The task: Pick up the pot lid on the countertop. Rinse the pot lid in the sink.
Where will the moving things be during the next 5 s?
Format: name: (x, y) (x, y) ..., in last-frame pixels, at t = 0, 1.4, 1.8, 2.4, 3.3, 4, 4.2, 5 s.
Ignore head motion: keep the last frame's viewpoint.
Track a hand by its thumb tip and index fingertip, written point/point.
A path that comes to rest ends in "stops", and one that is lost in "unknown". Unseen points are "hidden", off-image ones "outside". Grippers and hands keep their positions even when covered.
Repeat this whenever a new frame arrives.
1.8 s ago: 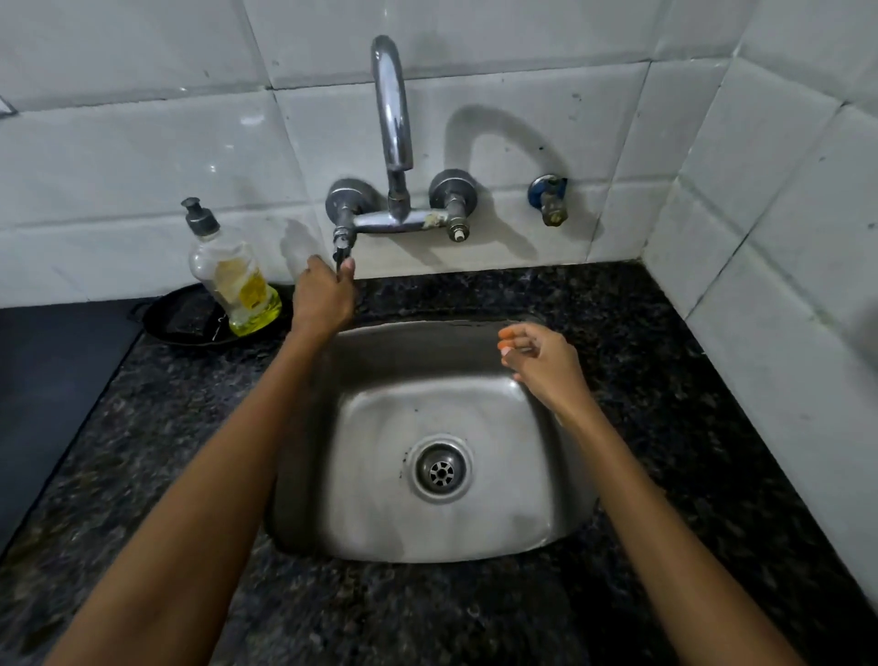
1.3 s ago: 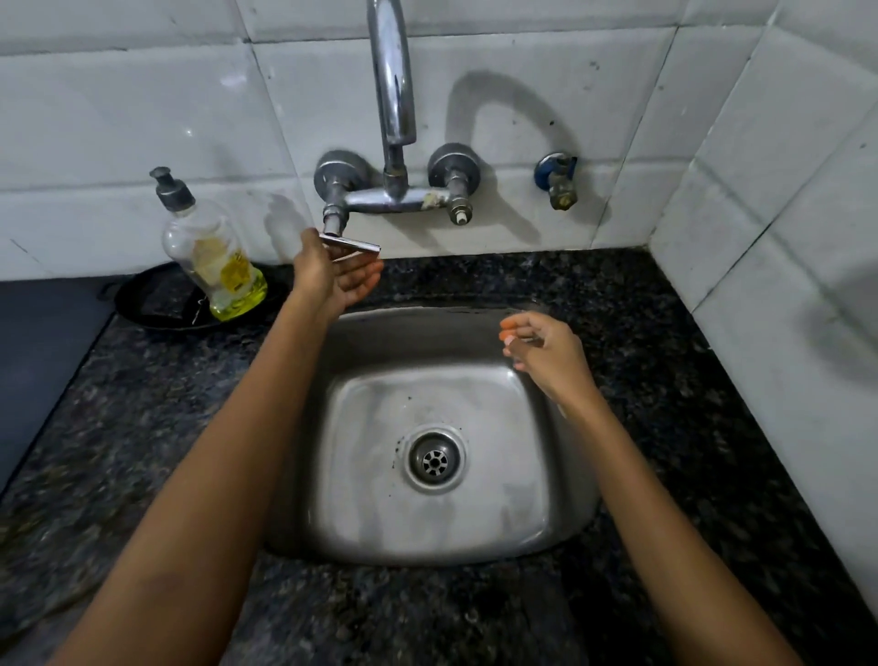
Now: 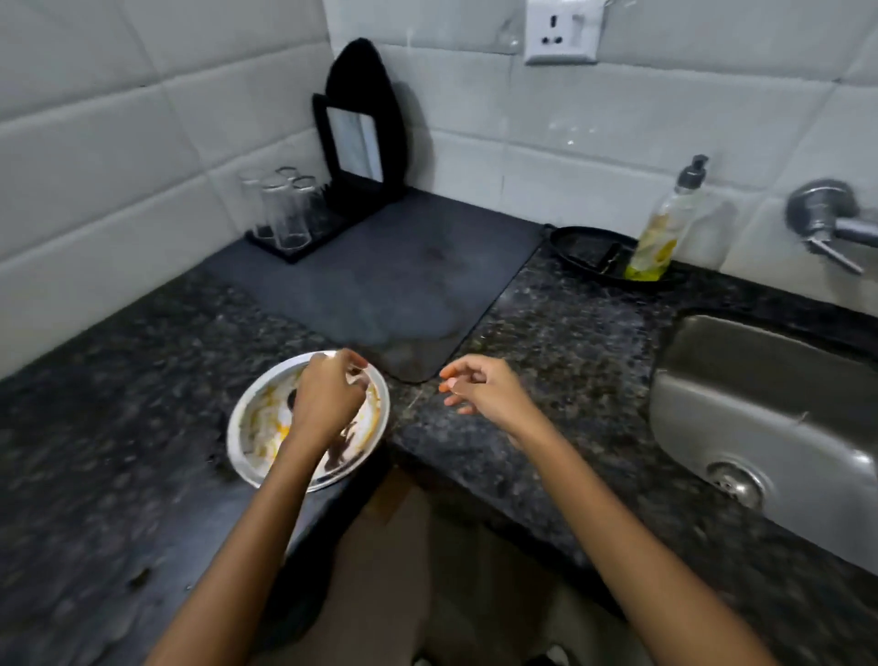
steel pot lid with black knob: (307, 420) (595, 340) (858, 384) outside (845, 403) (847, 401) (859, 403) (857, 378)
left hand: (361, 383)/(366, 370) (519, 356)/(553, 360) (720, 343)/(773, 360) (759, 377)/(792, 376) (743, 378)/(765, 370) (747, 386)/(768, 376) (748, 384)/(764, 378) (846, 328)/(830, 342)
right hand: (452, 381)/(442, 379) (678, 373)/(666, 375) outside (818, 372)/(812, 341) (852, 392)/(877, 360) (788, 410)/(787, 377) (817, 375)/(826, 342) (851, 335)/(851, 341)

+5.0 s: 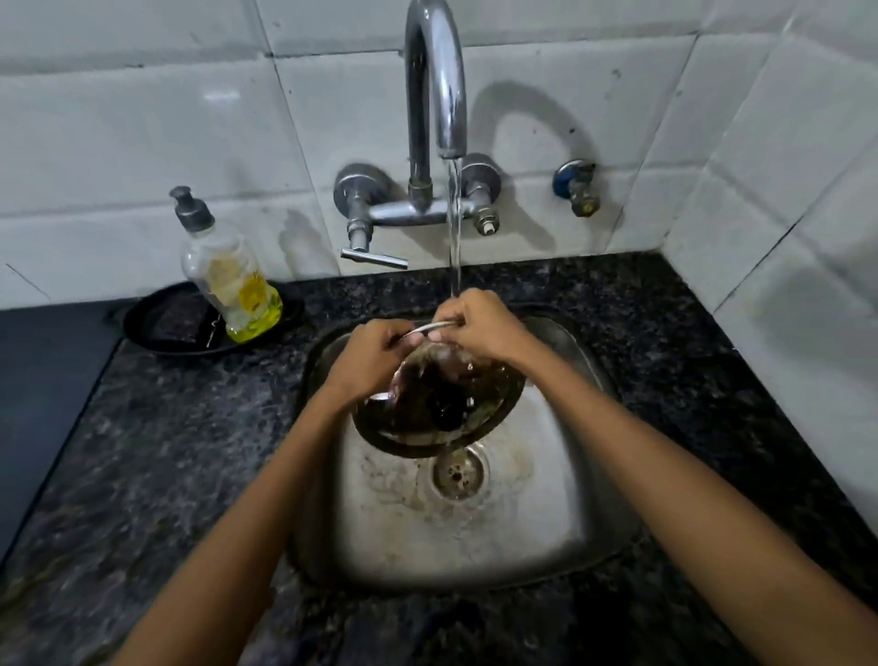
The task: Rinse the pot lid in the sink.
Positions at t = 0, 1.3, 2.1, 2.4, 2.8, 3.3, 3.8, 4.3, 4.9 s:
steel pot lid with black knob: (439, 391) (441, 382) (446, 386) (439, 384) (446, 392) (458, 394) (448, 391) (453, 379) (469, 399)
left hand: (419, 332)/(418, 349) (399, 342)/(404, 343) (421, 359)/(428, 347) (391, 354)/(400, 339) (369, 362)/(391, 372) (384, 411)/(398, 400) (377, 400)/(384, 396) (373, 400)/(387, 388) (406, 425)/(414, 401)
right hand: (427, 337)/(434, 338) (465, 303)/(478, 321) (464, 313)/(472, 315) (463, 308)/(480, 325) (460, 329)/(468, 302) (406, 444)/(409, 415) (441, 393)/(465, 335) (457, 404)/(448, 394) (417, 424)/(420, 381)

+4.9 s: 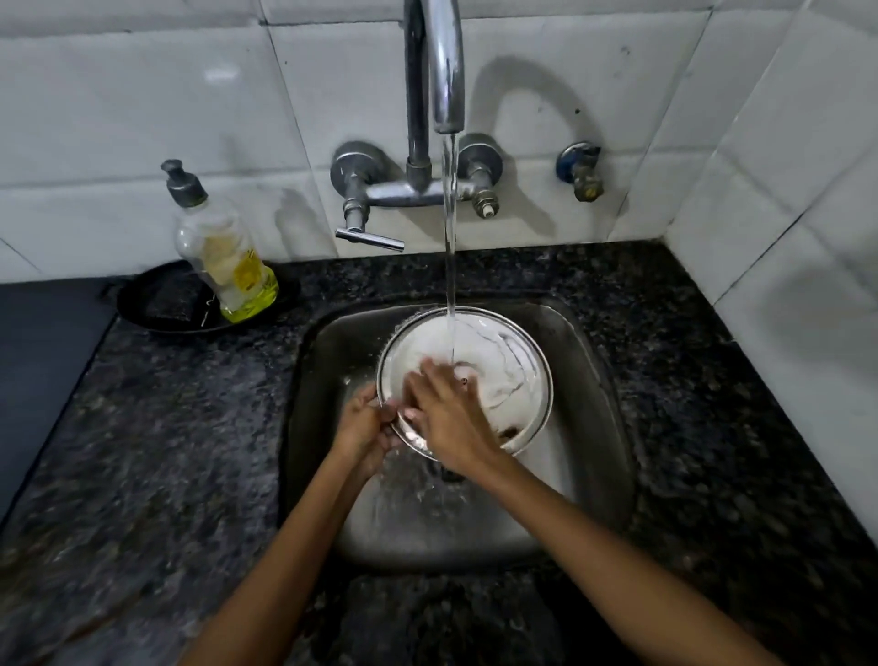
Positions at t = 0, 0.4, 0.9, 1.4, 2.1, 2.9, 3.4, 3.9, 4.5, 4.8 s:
steel pot lid with black knob: (464, 384) (457, 386) (418, 363) (408, 358) (478, 379) (446, 358) (466, 305) (475, 289) (478, 286) (481, 284)
chrome faucet lever handle: (369, 239) (369, 239) (369, 239) (369, 239) (354, 239) (352, 248) stops
left hand: (400, 409)/(408, 385) (390, 402)/(399, 374) (363, 407)/(361, 398) (356, 278)/(358, 299) (360, 255)/(335, 233) (402, 327)/(406, 313) (397, 262)/(400, 239) (394, 246)/(395, 232) (391, 242)/(397, 219) (396, 241)/(400, 224)
right hand: (411, 408)/(415, 366) (413, 388)/(421, 343) (423, 435)/(440, 403) (431, 292)/(444, 314) (519, 310)/(513, 323) (517, 309)/(526, 256) (540, 271)/(538, 255) (556, 247)/(556, 229) (561, 240)/(559, 222) (564, 236)/(564, 219)

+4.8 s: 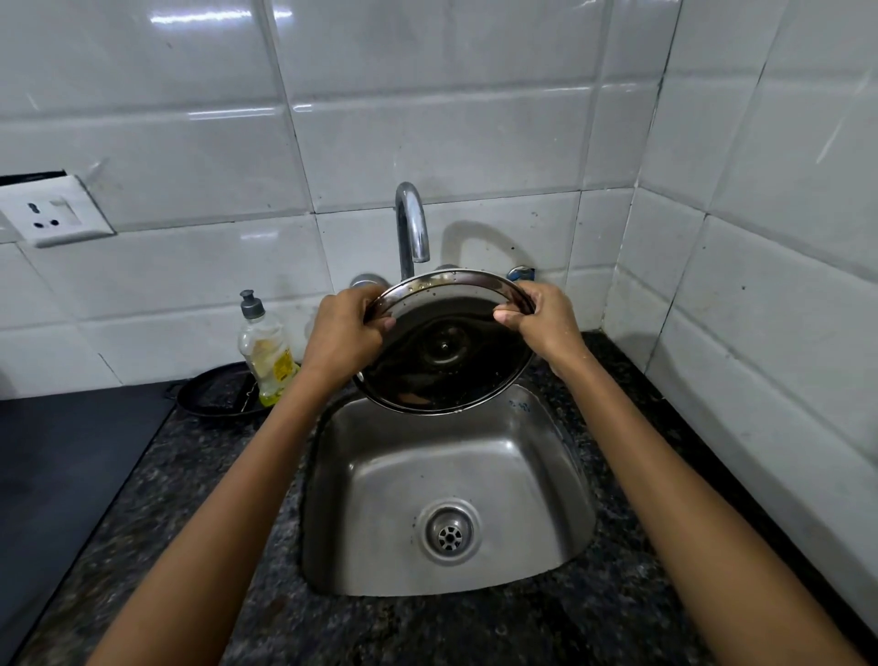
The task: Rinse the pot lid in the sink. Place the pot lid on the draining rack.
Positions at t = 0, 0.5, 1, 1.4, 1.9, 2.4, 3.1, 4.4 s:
steel pot lid with black knob: (444, 342) (445, 338) (447, 337) (450, 369) (388, 428) (92, 456) outside outside
left hand: (392, 316)/(394, 308) (392, 313)/(394, 305) (396, 312)/(397, 305) (405, 343)/(405, 332) (337, 415)/(346, 416) outside outside outside
right hand: (493, 313)/(492, 303) (496, 309)/(495, 302) (497, 308)/(498, 301) (493, 337)/(501, 315) (434, 448)/(417, 441) (150, 428)/(135, 441) outside outside

